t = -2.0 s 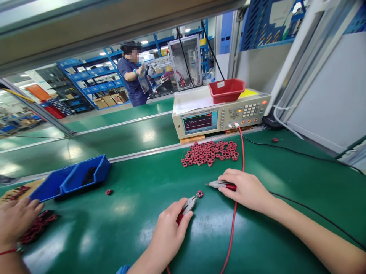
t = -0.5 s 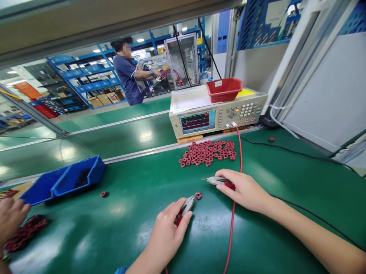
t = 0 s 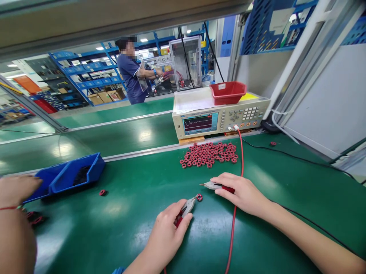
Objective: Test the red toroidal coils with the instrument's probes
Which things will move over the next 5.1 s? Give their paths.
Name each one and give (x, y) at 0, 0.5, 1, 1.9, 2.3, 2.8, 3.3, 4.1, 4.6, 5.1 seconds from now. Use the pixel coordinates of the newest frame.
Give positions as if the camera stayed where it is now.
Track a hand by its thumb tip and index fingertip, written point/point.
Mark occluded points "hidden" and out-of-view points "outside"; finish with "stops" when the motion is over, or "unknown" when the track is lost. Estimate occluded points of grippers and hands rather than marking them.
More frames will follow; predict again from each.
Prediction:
grey and red test clip probe with black lead: (216, 186) (209, 184) (205, 188) (212, 189) (212, 191) (212, 190) (213, 194) (213, 194) (213, 193) (214, 196)
right hand: (217, 189)/(209, 183) (212, 187)/(206, 180) (209, 191)/(202, 184) (216, 191)/(209, 186) (216, 193)/(209, 188) (216, 192)/(209, 187) (217, 196)/(208, 191) (217, 196)/(208, 191) (217, 195)/(208, 190) (215, 197)/(212, 197)

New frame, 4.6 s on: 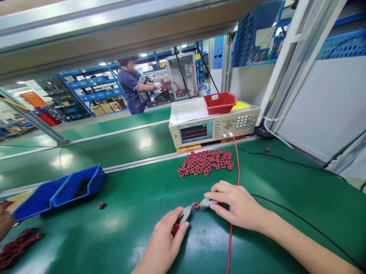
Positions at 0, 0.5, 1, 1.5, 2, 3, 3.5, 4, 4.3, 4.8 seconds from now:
grey and red test clip probe with red lead: (183, 217) (182, 218) (183, 217) (147, 222) (184, 203) (183, 208) stops
grey and red test clip probe with black lead: (209, 202) (211, 206) (209, 205) (211, 199) (223, 184) (210, 189) (209, 197) (209, 197) (209, 197) (215, 193)
red toroidal coil: (196, 205) (196, 206) (196, 204) (150, 207) (128, 206) stops
red toroidal coil: hidden hidden hidden hidden hidden (198, 191) (198, 200) stops
left hand: (186, 223)/(187, 211) (185, 223)/(186, 209) (185, 223)/(186, 210) (154, 227)/(154, 216) (188, 207)/(189, 202) (187, 212)/(187, 205) (188, 213)/(190, 206) stops
right hand: (213, 204)/(204, 200) (212, 207)/(209, 206) (211, 207)/(207, 204) (215, 200)/(209, 199) (223, 184)/(224, 187) (210, 192)/(208, 189) (211, 200)/(208, 197) (210, 201)/(208, 198) (210, 201)/(208, 198) (216, 196)/(212, 194)

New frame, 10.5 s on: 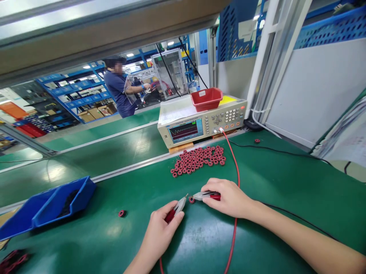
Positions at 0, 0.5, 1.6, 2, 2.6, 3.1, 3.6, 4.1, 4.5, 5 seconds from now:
grey and red test clip probe with red lead: (178, 208) (178, 209) (132, 243) (155, 215) (154, 182) (174, 180) (163, 205) (164, 213) (171, 215) (176, 210)
grey and red test clip probe with black lead: (205, 196) (206, 201) (206, 203) (207, 201) (207, 191) (213, 184) (210, 187) (207, 190) (204, 193) (202, 195)
red toroidal coil: (192, 200) (192, 199) (144, 219) (99, 231) stops
red toroidal coil: hidden hidden hidden hidden hidden (179, 184) (188, 200) stops
left hand: (183, 213)/(183, 207) (183, 211)/(184, 208) (138, 248)/(142, 246) (157, 220)/(157, 216) (159, 183)/(159, 187) (180, 188)/(177, 183) (165, 210)/(170, 207) (169, 221)/(168, 224) (175, 221)/(178, 226) (180, 215)/(185, 210)
right hand: (205, 198)/(201, 198) (207, 204)/(203, 201) (205, 206)/(202, 204) (207, 204)/(203, 201) (208, 193)/(204, 192) (213, 184)/(213, 183) unknown

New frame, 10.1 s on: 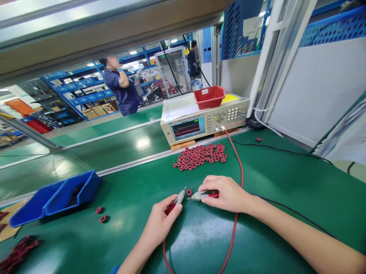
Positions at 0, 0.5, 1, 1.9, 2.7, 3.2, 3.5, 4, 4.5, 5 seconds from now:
grey and red test clip probe with red lead: (177, 200) (177, 201) (177, 201) (165, 225) (160, 170) (174, 178) (177, 189) (184, 205) stops
grey and red test clip probe with black lead: (203, 195) (203, 194) (202, 194) (205, 198) (211, 186) (214, 178) (213, 177) (210, 185) (209, 186) (210, 182)
red toroidal coil: (189, 193) (190, 192) (191, 192) (92, 233) stops
red toroidal coil: hidden hidden hidden hidden hidden (181, 185) (197, 196) stops
left hand: (183, 205)/(184, 197) (182, 205)/(185, 204) (182, 205)/(183, 208) (166, 231)/(170, 221) (166, 170)/(168, 174) (182, 188)/(179, 180) (189, 195)/(186, 196) (188, 211)/(189, 203) stops
right hand: (204, 199)/(198, 195) (203, 196)/(200, 194) (203, 196)/(201, 195) (206, 198)/(202, 198) (212, 185)/(210, 187) (213, 181)/(217, 183) (213, 179)/(215, 180) (212, 186)/(211, 186) stops

